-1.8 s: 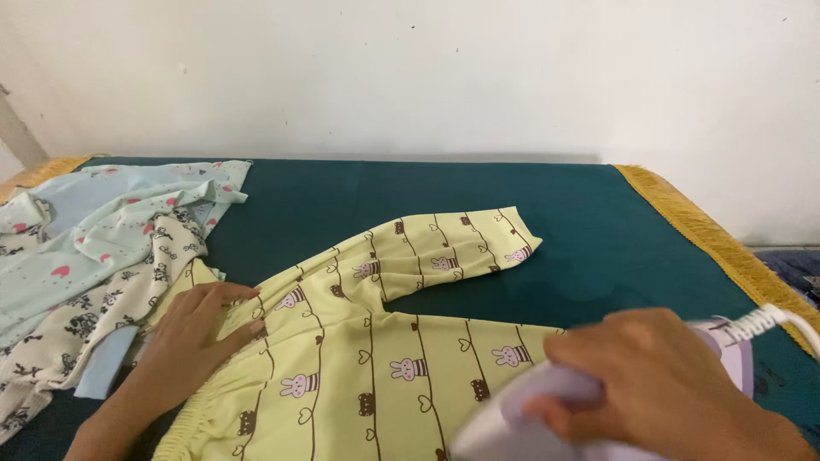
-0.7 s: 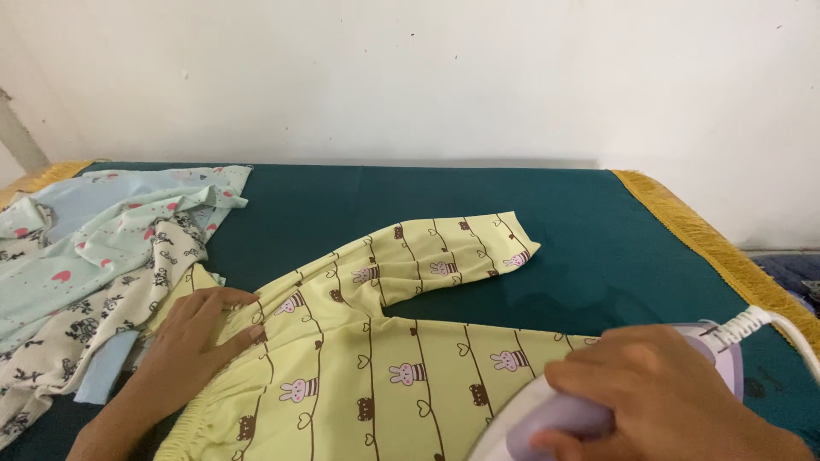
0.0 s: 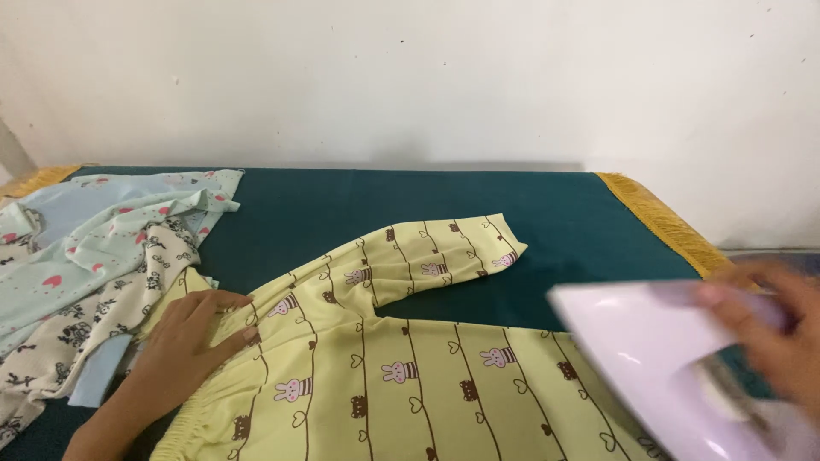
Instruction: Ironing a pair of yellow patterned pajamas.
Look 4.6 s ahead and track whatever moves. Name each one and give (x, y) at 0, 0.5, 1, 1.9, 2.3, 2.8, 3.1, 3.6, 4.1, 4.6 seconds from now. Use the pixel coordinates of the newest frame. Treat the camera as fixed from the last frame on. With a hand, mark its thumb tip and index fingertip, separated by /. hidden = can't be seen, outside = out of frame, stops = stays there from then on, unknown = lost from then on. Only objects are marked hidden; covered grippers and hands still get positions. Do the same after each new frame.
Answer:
white and lilac iron: (698, 365) (733, 367) (671, 378) (671, 384) (669, 383) (669, 383) (667, 383) (654, 372) (669, 399) (639, 380)
right hand: (705, 297)/(713, 290) (744, 307)/(744, 282) (628, 292)/(629, 288) (615, 306)/(605, 295) (611, 323)/(598, 297) (609, 327)/(597, 294) (610, 325)/(595, 295) (596, 309)/(587, 288) (618, 343)/(605, 318) (584, 318)/(576, 297)

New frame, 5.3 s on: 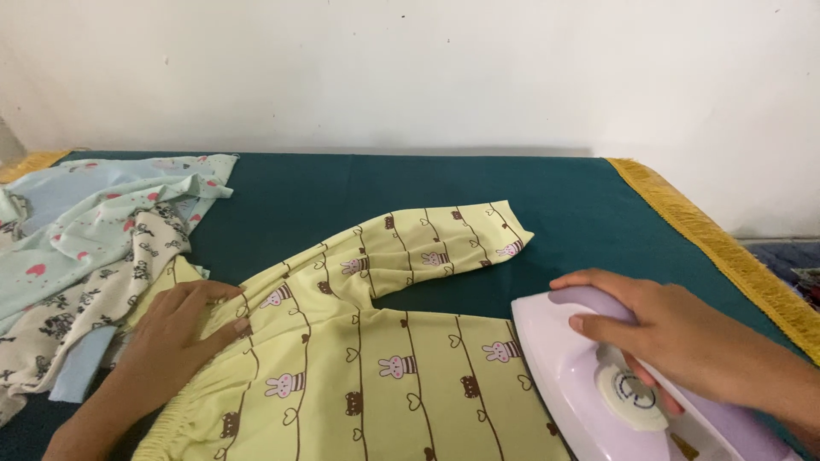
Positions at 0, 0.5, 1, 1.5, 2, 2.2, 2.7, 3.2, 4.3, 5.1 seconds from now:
white and lilac iron: (632, 384) (615, 368) (589, 351) (591, 390) (537, 355) (538, 358) (535, 398) (506, 389) (467, 404) (473, 421)
left hand: (247, 326)/(232, 296) (246, 324)/(230, 294) (248, 324)/(233, 294) (248, 325)/(232, 296) (243, 325)/(231, 294) (239, 323)/(233, 293) (236, 322)/(231, 294) (236, 322)/(230, 296) (234, 323)/(231, 296) (203, 294)/(187, 263)
right hand: (573, 319)/(563, 298) (555, 303)/(544, 283) (536, 281)/(531, 269) (542, 330)/(539, 312) (462, 278)/(467, 267) (470, 284)/(472, 274) (483, 349)/(475, 325) (430, 323)/(434, 307) (394, 356)/(407, 331) (454, 435)/(425, 380)

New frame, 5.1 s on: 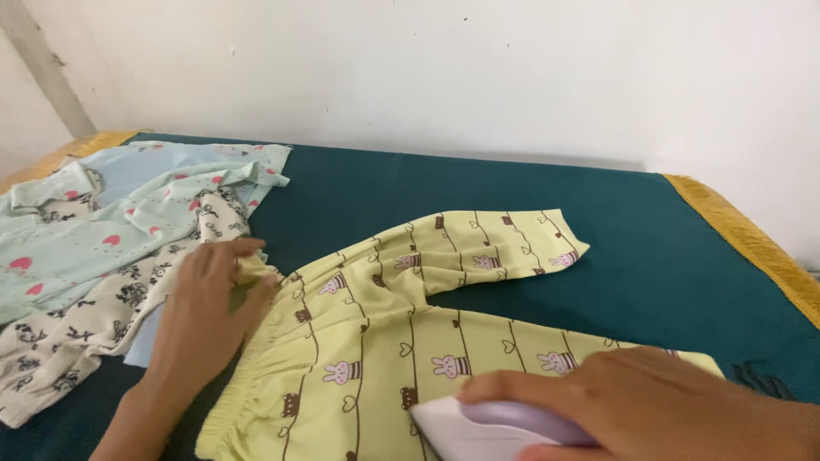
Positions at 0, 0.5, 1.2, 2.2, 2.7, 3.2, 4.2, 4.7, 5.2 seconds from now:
white and lilac iron: (538, 435) (600, 423) (539, 396) (424, 424) (521, 429) (619, 430) (452, 406) (524, 403) (622, 408)
yellow bunny-print pajama pants: (410, 337) (410, 337) (402, 337) (401, 325) (400, 337) (404, 337) (411, 313) (399, 325) (407, 340)
left hand: (270, 281)/(256, 249) (244, 296)/(225, 334) (259, 346)/(248, 292) (252, 327)/(257, 284) (249, 382)/(262, 286) (242, 392)/(274, 284) (232, 397)/(276, 287) (238, 388)/(274, 290) (239, 386)/(273, 288)
right hand: (521, 448)/(483, 388) (590, 405)/(624, 391) (450, 340)/(504, 373) (282, 419)/(359, 397) (423, 439)/(456, 408) (552, 454)/(560, 407) (317, 377)/(401, 365) (425, 348)/(472, 357) (577, 355)/(629, 376)

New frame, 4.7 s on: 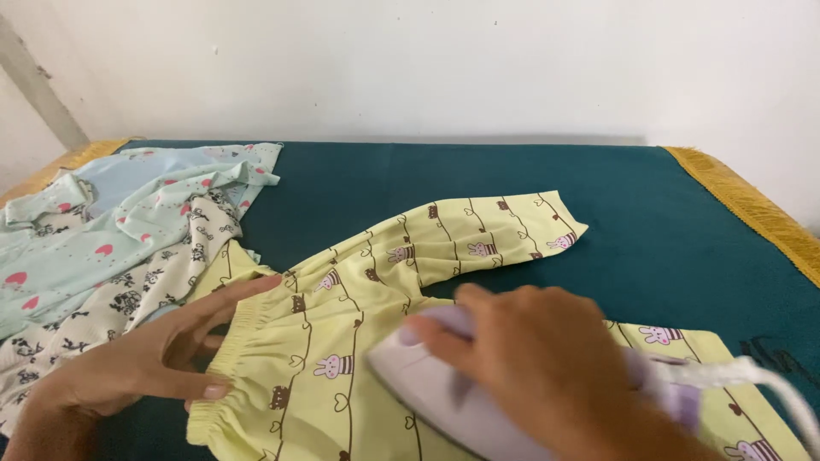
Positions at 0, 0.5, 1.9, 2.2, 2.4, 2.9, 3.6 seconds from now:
white and lilac iron: (525, 391) (629, 390) hidden (756, 382) (745, 407) (761, 400) (778, 394)
yellow bunny-print pajama pants: (397, 318) (406, 332) stops
left hand: (237, 389)/(271, 289) (238, 388)/(269, 287) (243, 316)/(252, 289) (227, 286)/(236, 282) (218, 284)/(229, 277) (223, 292)/(228, 276) (228, 297)/(235, 271)
right hand: (421, 340)/(471, 347) (580, 339)/(636, 357) unknown

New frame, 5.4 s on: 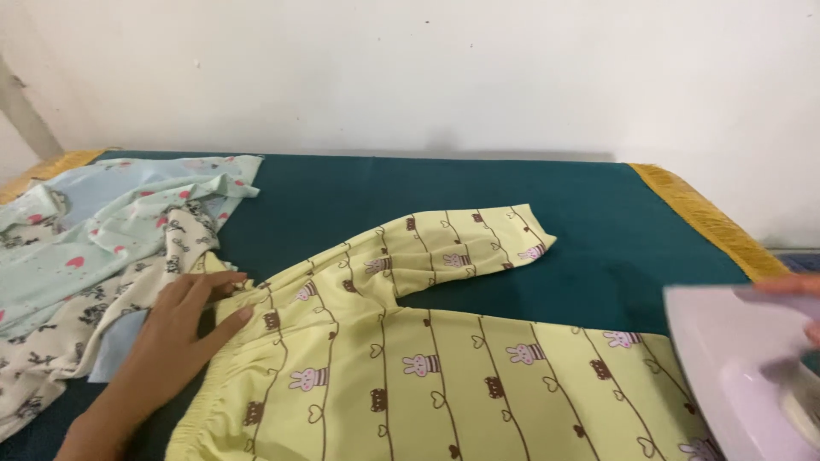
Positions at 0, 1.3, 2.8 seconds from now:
white and lilac iron: (756, 378) (691, 382) (688, 382)
left hand: (242, 314)/(236, 281) (237, 317)/(224, 292) (237, 317)/(225, 295)
right hand: (758, 315)/(727, 293) (656, 295)/(645, 285) (663, 285)/(647, 282)

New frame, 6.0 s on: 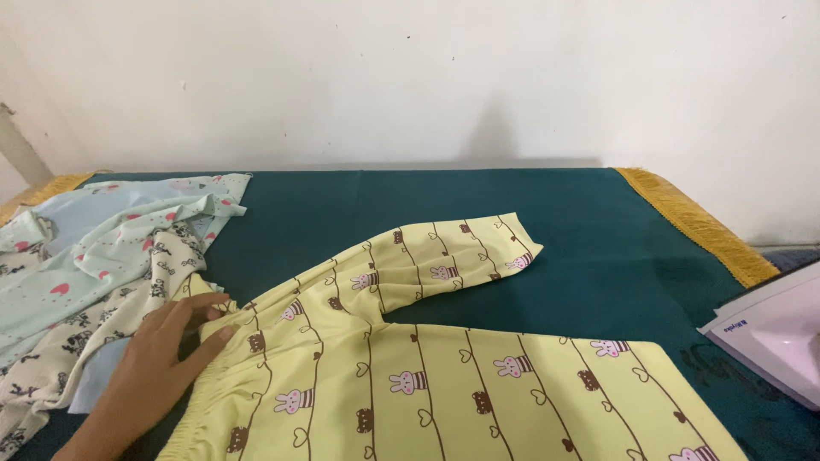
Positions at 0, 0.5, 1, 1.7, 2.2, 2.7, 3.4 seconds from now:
yellow bunny-print pajama pants: (366, 355) (366, 355) (369, 358) (376, 366) (374, 377) (372, 387) (403, 370)
left hand: (230, 331)/(216, 307) (129, 413)/(117, 414) (178, 413)/(164, 414) (122, 411)/(90, 349) unknown

